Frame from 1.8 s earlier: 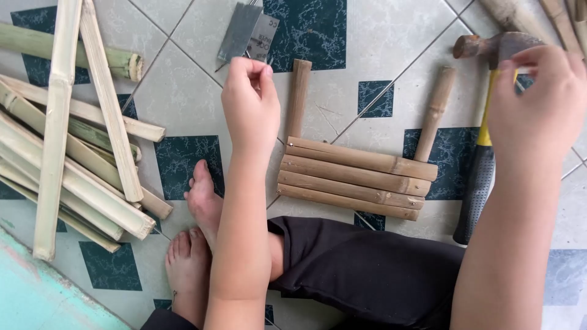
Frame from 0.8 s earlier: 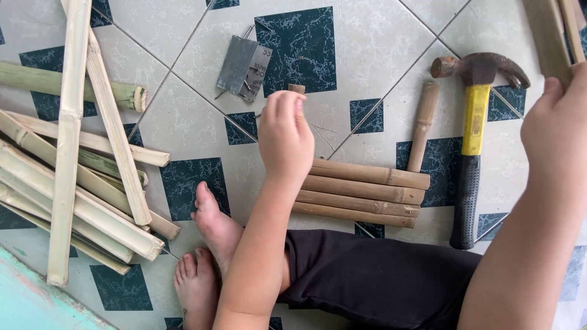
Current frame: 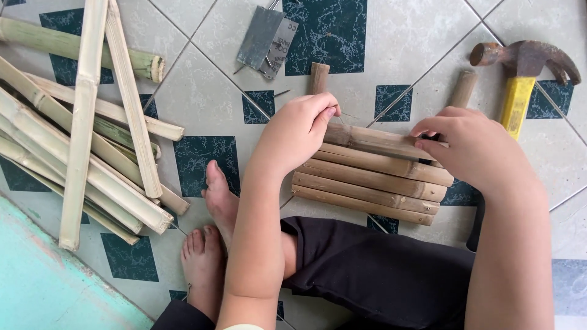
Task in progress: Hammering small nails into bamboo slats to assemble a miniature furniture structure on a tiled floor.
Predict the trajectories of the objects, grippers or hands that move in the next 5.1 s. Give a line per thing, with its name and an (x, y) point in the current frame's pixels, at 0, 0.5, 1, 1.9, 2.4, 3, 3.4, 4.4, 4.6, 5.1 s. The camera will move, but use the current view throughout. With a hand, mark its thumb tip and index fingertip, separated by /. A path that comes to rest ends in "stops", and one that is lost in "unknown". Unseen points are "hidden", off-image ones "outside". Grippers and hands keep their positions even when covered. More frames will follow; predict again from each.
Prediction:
claw hammer with yellow and black handle: (512, 119) (512, 119) (512, 119) (585, 101) (565, 162) (456, 139) (437, 143) (385, 144) (366, 151) (356, 148)
loose brown bamboo slat: (381, 143) (386, 143) (392, 150) stops
small metal nail: (338, 112) (352, 112) (343, 103) (332, 128) (321, 115) (324, 114) (320, 114) (310, 110) stops
left hand: (329, 113)/(336, 113) (339, 111)/(346, 109) (338, 109)/(341, 102) (317, 132)/(308, 134) (315, 120)/(310, 112) (324, 119)/(320, 116) (320, 118)/(320, 116) (310, 115)/(312, 107) stops
right hand: (421, 140)/(417, 135) (418, 144)/(413, 140) (431, 142)/(437, 131) (563, 107)/outside (534, 151)/(560, 124) (437, 140)/(457, 124) (419, 143)/(429, 118) (375, 141)/(386, 123) (357, 142)/(373, 130) (355, 138)/(368, 128)

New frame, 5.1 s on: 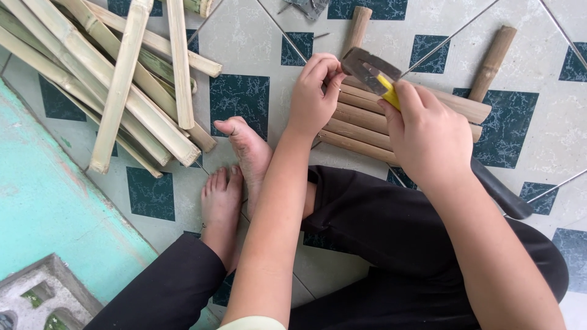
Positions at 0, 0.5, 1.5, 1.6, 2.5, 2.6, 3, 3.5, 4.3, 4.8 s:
claw hammer with yellow and black handle: (394, 99) (542, 74) (579, 159) (576, 155) (561, 151) (561, 151) (546, 156) (535, 158) (523, 161) (531, 159)
loose brown bamboo slat: (424, 93) (424, 93) (446, 49) (440, 9) outside outside hidden hidden hidden hidden
nailed bamboo slat frame: (382, 125) (382, 125) (424, 119) (408, 118) stops
small metal nail: (343, 73) (347, 68) (458, 85) (448, 61) (484, 105) (483, 104) (474, 102) (468, 105) (463, 111) (465, 105)
left hand: (344, 76)/(342, 71) (343, 75)/(343, 69) (447, 87)/(452, 87) (436, 67)/(443, 62) (479, 103)/(479, 106) (479, 103)/(479, 104) (469, 102)/(474, 102) (464, 105)/(468, 103) (458, 109)/(467, 101) (463, 105)/(468, 101)
right hand: (389, 98)/(404, 87) (525, 77)/(542, 78) (565, 148)/outside (563, 139)/(584, 149) (543, 139)/(561, 139) (541, 138)/(558, 138) (527, 146)/(551, 151) (520, 147)/(543, 135) (513, 150)/(528, 136) (518, 149)/(535, 135)

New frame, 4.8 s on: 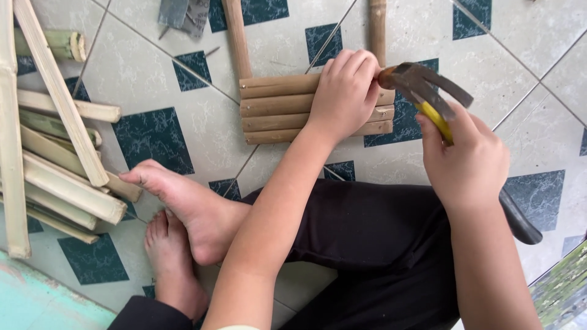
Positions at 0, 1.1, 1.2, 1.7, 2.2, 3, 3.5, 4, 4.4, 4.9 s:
claw hammer with yellow and black handle: (442, 126) (446, 124) (436, 121) (435, 126) (445, 117) (452, 111) (452, 110) (440, 101) (493, 93) (470, 89)
nailed bamboo slat frame: (316, 107) (316, 107) (316, 107) (316, 107) (316, 107) (328, 90) stops
small metal nail: (377, 78) (383, 69) (378, 76) (378, 78) (381, 73) (398, 55) stops
left hand: (376, 77)/(378, 74) (378, 74)/(374, 80) (375, 79)/(377, 79) (376, 81)/(379, 77) (370, 85)/(379, 73) (372, 65)/(363, 20) (367, 65)/(362, 19) (368, 62)/(363, 15) (364, 61)/(360, 16) (368, 61)/(366, 14)
right hand: (430, 117)/(441, 100) (434, 111)/(450, 96) (425, 116)/(437, 96) (424, 118)/(436, 100) (434, 110)/(448, 95) (441, 102)/(459, 91) (444, 97)/(459, 89) (435, 93)/(447, 106) (486, 83)/(500, 80) (456, 88)/(473, 109)

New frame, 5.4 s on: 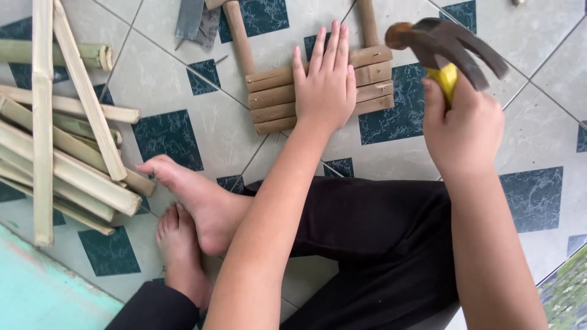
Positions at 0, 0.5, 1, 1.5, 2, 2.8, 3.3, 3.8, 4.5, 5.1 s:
claw hammer with yellow and black handle: (449, 87) (430, 85) (433, 82) (431, 80) (457, 31) (429, 22) (425, 18) (433, 20) (431, 26) (430, 30)
nailed bamboo slat frame: (321, 90) (319, 88) (321, 89) (319, 88) (320, 105) (314, 80) (320, 76) stops
small metal nail: (377, 55) hidden hidden hidden hidden (362, 50) (366, 45) (365, 48) (364, 42) (368, 47)
left hand: (350, 68)/(342, 26) (347, 68)/(340, 27) (349, 68)/(343, 29) (345, 66)/(339, 28) (353, 86)/(384, 63) (357, 55)/(362, 53) (361, 51)/(369, 46) (362, 52)/(368, 51) (361, 48)/(363, 44) (365, 48)/(368, 45)
right hand: (435, 80)/(447, 88) (417, 84)/(434, 113) (421, 81)/(434, 90) (419, 82)/(434, 97) (448, 29)/(454, 47) (419, 21)/(434, 37) (414, 15)/(427, 32) (421, 14)/(433, 30) (418, 18)/(430, 32) (419, 22)/(431, 34)

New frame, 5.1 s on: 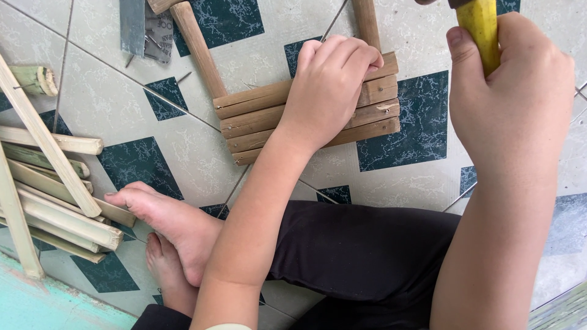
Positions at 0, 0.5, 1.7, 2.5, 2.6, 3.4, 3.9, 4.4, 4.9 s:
claw hammer with yellow and black handle: (481, 39) (482, 45) (463, 132) (465, 128) (464, 126) (465, 126) (457, 132) stops
left hand: (374, 63)/(379, 60) (375, 65)/(378, 67) (379, 65)/(375, 66) (377, 69)/(378, 70) (376, 74)/(378, 71) (377, 69)/(371, 74) (376, 69)/(370, 76) (375, 68)/(365, 79) (376, 66)/(362, 62)
right hand: (465, 21)/(481, 45) (465, 28)/(480, 51) (447, 119)/(459, 110) (447, 118)/(465, 123) (448, 118)/(468, 150) (447, 114)/(467, 146) (443, 122)/(456, 112) (440, 120)/(453, 110) (437, 119)/(454, 106)

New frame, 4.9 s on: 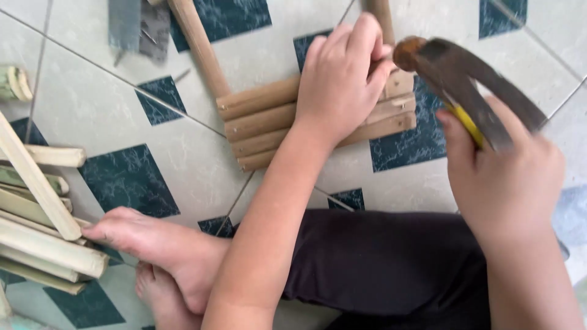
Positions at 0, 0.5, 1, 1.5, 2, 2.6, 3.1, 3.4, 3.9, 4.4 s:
claw hammer with yellow and black handle: (470, 123) (464, 119) (463, 119) (468, 119) (464, 122) (451, 123) (453, 118) (458, 119) (450, 121) (449, 120)
small metal nail: (391, 59) (389, 57) (393, 59) (392, 64) (390, 63) (385, 67) (382, 63) (378, 68) (377, 61) (380, 63)
left hand: (387, 55)/(376, 50) (386, 52)/(375, 50) (389, 54)/(381, 50) (389, 65)/(386, 58) (387, 63)/(389, 58) (385, 64)/(385, 58) (387, 54)/(376, 51) (378, 65)/(374, 52) (376, 60)/(375, 48) (381, 61)/(374, 54)
right hand: (452, 109)/(469, 95) (450, 109)/(475, 99) (452, 111)/(472, 103) (457, 111)/(467, 102) (450, 111)/(461, 102) (441, 112)/(453, 104) (443, 111)/(452, 107) (443, 114)/(465, 133) (436, 115)/(452, 104) (440, 118)/(452, 107)

